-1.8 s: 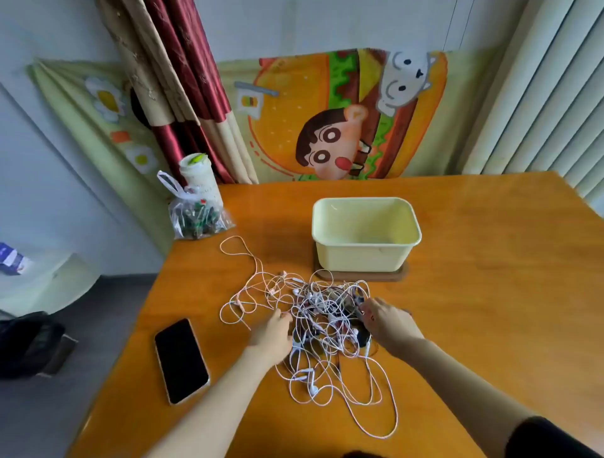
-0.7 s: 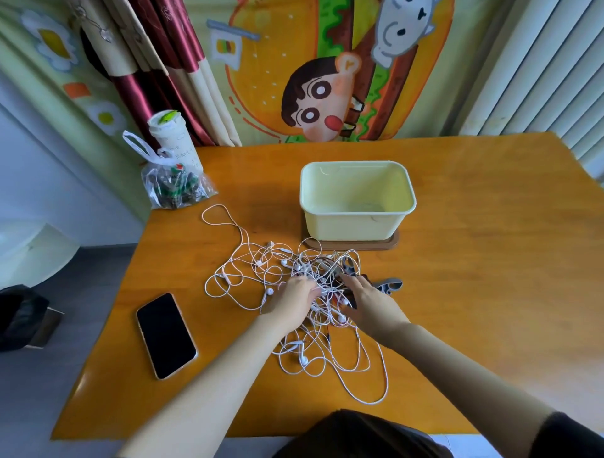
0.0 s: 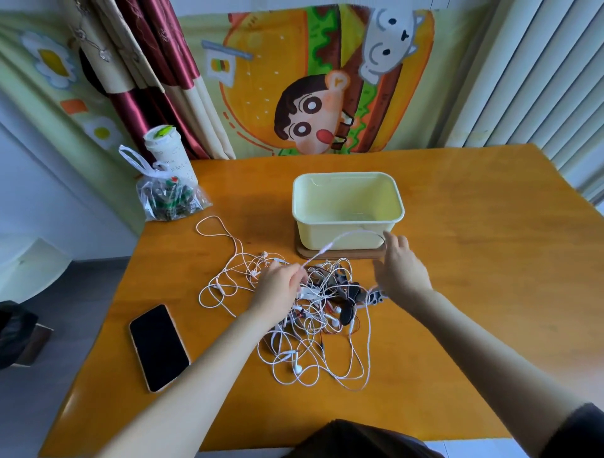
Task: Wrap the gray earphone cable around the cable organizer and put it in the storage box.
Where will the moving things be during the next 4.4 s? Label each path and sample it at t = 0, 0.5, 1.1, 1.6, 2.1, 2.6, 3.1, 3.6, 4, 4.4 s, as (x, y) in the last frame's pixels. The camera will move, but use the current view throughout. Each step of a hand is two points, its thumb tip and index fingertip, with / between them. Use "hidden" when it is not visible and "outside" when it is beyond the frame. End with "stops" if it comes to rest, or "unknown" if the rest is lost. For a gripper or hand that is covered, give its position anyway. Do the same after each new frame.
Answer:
light gray wired earphones: (342, 237) (334, 249) (328, 264) (313, 273) (323, 280) (311, 282) (315, 264) (317, 257) (357, 312) (333, 318)
left hand: (297, 266)/(304, 279) (315, 264)/(317, 279) (281, 281)/(283, 280) (273, 267)/(284, 270) (322, 277)/(329, 260) (224, 290)/(240, 298) (298, 258)/(315, 259) (265, 281)/(268, 287) (318, 323)/(314, 321) (330, 325)/(330, 317)
right hand: (380, 257)/(381, 237) (359, 235)/(350, 244) (372, 251)/(365, 259) (342, 279)/(349, 285) (320, 269)/(326, 282) (374, 274)/(383, 285) (321, 265)/(332, 269) (377, 260)/(376, 275) (404, 303)/(395, 301) (335, 323)/(330, 312)

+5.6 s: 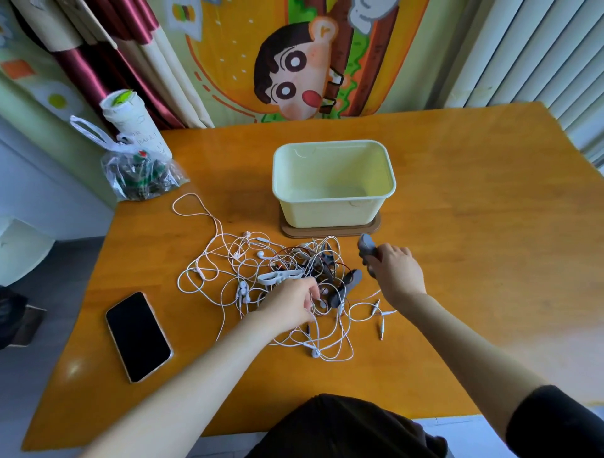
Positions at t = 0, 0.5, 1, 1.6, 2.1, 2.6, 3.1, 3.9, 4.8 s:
gray cable organizer: (368, 252) (317, 265) (299, 268) (275, 262) (268, 277) (259, 284) (275, 272) (276, 277) (267, 288)
light gray wired earphones: (340, 310) (324, 311) (318, 302) (317, 280) (324, 286) (364, 293) (305, 281) (287, 298) (296, 300)
left hand: (313, 315)/(320, 297) (325, 288)/(327, 278) (300, 273)/(299, 267) (279, 263)/(279, 270) (272, 276)/(275, 279) (263, 284)/(264, 291) (276, 270)/(278, 277) (280, 270)/(280, 269) (267, 290)/(266, 289)
right hand: (370, 253)/(380, 256) (319, 265)/(317, 276) (316, 295)/(308, 292) (346, 279)/(331, 254) (349, 259)/(341, 268) (401, 277)/(396, 256) (305, 283)/(302, 297) (264, 322)/(279, 273) (310, 298)/(306, 309)

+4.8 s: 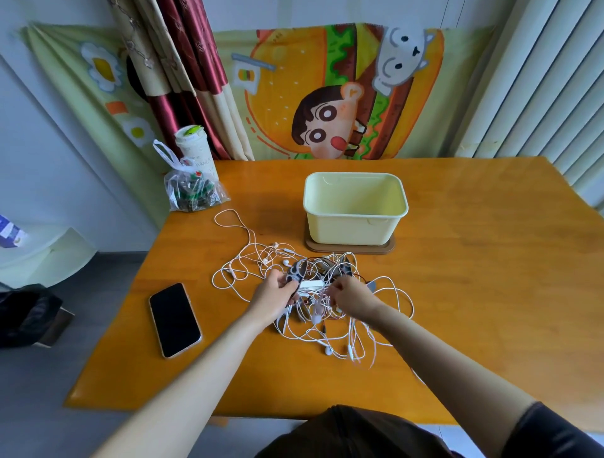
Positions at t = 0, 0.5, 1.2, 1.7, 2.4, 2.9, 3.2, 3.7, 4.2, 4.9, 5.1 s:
gray cable organizer: (295, 273) (310, 280) (318, 276) (318, 278) (315, 275) (316, 272) (319, 270) (317, 274) (309, 273) (311, 274) (316, 274)
light gray wired earphones: (318, 288) (314, 277) (322, 280) (318, 276) (317, 271) (319, 266) (317, 272) stops
left hand: (294, 279)/(292, 280) (316, 286)/(319, 281) (312, 280)/(327, 286) (311, 277)/(322, 274) (311, 271)/(320, 274) (310, 269)/(322, 267) (315, 272)/(320, 267) (318, 276)/(315, 266) (308, 266)/(312, 263) (311, 269)/(316, 268) (316, 271)/(321, 269)
right hand: (330, 289)/(325, 299) (315, 267)/(318, 286) (316, 280)/(318, 294) (319, 271)/(324, 284) (323, 268)/(326, 269) (322, 262)/(328, 268) (324, 271)/(324, 278) (330, 261)/(329, 268) (329, 273)/(322, 276) (319, 273)/(319, 283) (323, 270)/(324, 287)

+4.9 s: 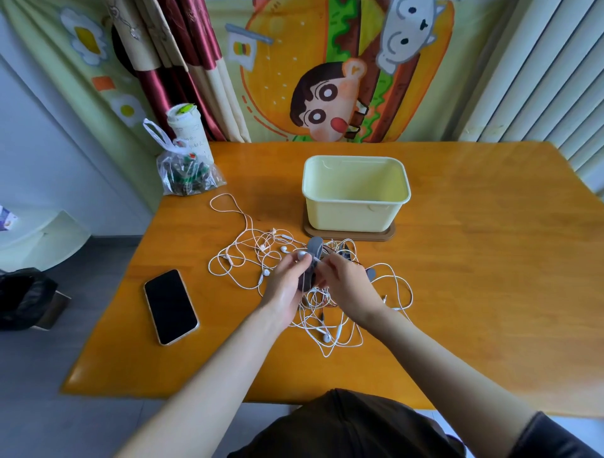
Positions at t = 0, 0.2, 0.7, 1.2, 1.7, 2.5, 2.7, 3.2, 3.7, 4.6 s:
left hand: (310, 257)/(315, 256) (315, 259)/(320, 258) (306, 247)/(305, 246) (302, 256)/(305, 257) (303, 254)/(301, 253) (302, 257)/(308, 252) (301, 256)/(306, 252) (299, 256)/(303, 254) (298, 257)/(302, 252) (314, 262)/(311, 252)
right hand: (319, 261)/(318, 272) (322, 258)/(323, 276) (296, 278)/(307, 264) (325, 263)/(320, 262) (314, 263)/(312, 261) (317, 258)/(314, 259) (311, 261)/(313, 255) (326, 257)/(323, 244) (315, 259)/(317, 258) (320, 263)/(319, 263)

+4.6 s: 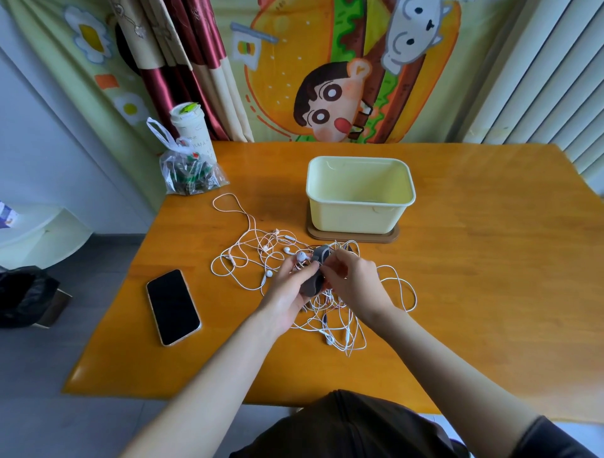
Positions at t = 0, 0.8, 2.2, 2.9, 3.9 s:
gray cable organizer: (316, 270) (320, 266) (322, 277) (324, 264) (309, 240)
light gray wired earphones: (319, 264) (321, 260) (332, 268) (330, 266) (312, 253)
left hand: (320, 264)/(316, 254) (320, 265)/(325, 256) (317, 269)/(321, 267) (317, 260)/(327, 256) (304, 240)/(306, 241)
right hand: (325, 265)/(324, 265) (327, 265)/(323, 265) (341, 246)/(338, 249) (341, 251)/(340, 262) (320, 267)/(315, 275)

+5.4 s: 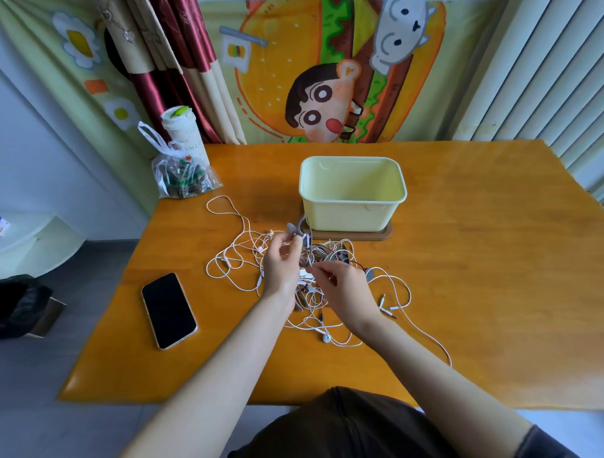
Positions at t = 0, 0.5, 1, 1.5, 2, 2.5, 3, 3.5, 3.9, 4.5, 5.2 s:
gray cable organizer: (301, 236) (321, 261) (323, 264) (313, 237) (306, 231) (300, 234) (307, 249) (343, 261) (320, 236) (320, 244) (325, 264)
light gray wired earphones: (306, 249) (328, 256) (325, 260) (315, 242) (311, 238) (305, 239) (308, 249) (344, 258) (322, 241) (321, 250) (329, 257)
left hand: (295, 233)/(299, 233) (313, 259)/(316, 257) (316, 259)/(324, 256) (304, 235)/(313, 234) (298, 226)/(303, 229) (290, 231)/(300, 232) (301, 249)/(300, 247) (336, 265)/(340, 259) (312, 237)/(318, 233) (315, 248)/(313, 244) (325, 267)/(325, 261)
right hand: (311, 266)/(308, 273) (335, 238)/(339, 243) (337, 241)/(337, 246) (328, 254)/(319, 261) (323, 254)/(321, 270) (321, 253)/(316, 269) (319, 251)/(317, 263) (346, 241)/(345, 246) (330, 250)/(327, 261) (328, 248)/(332, 260) (336, 240)/(347, 249)

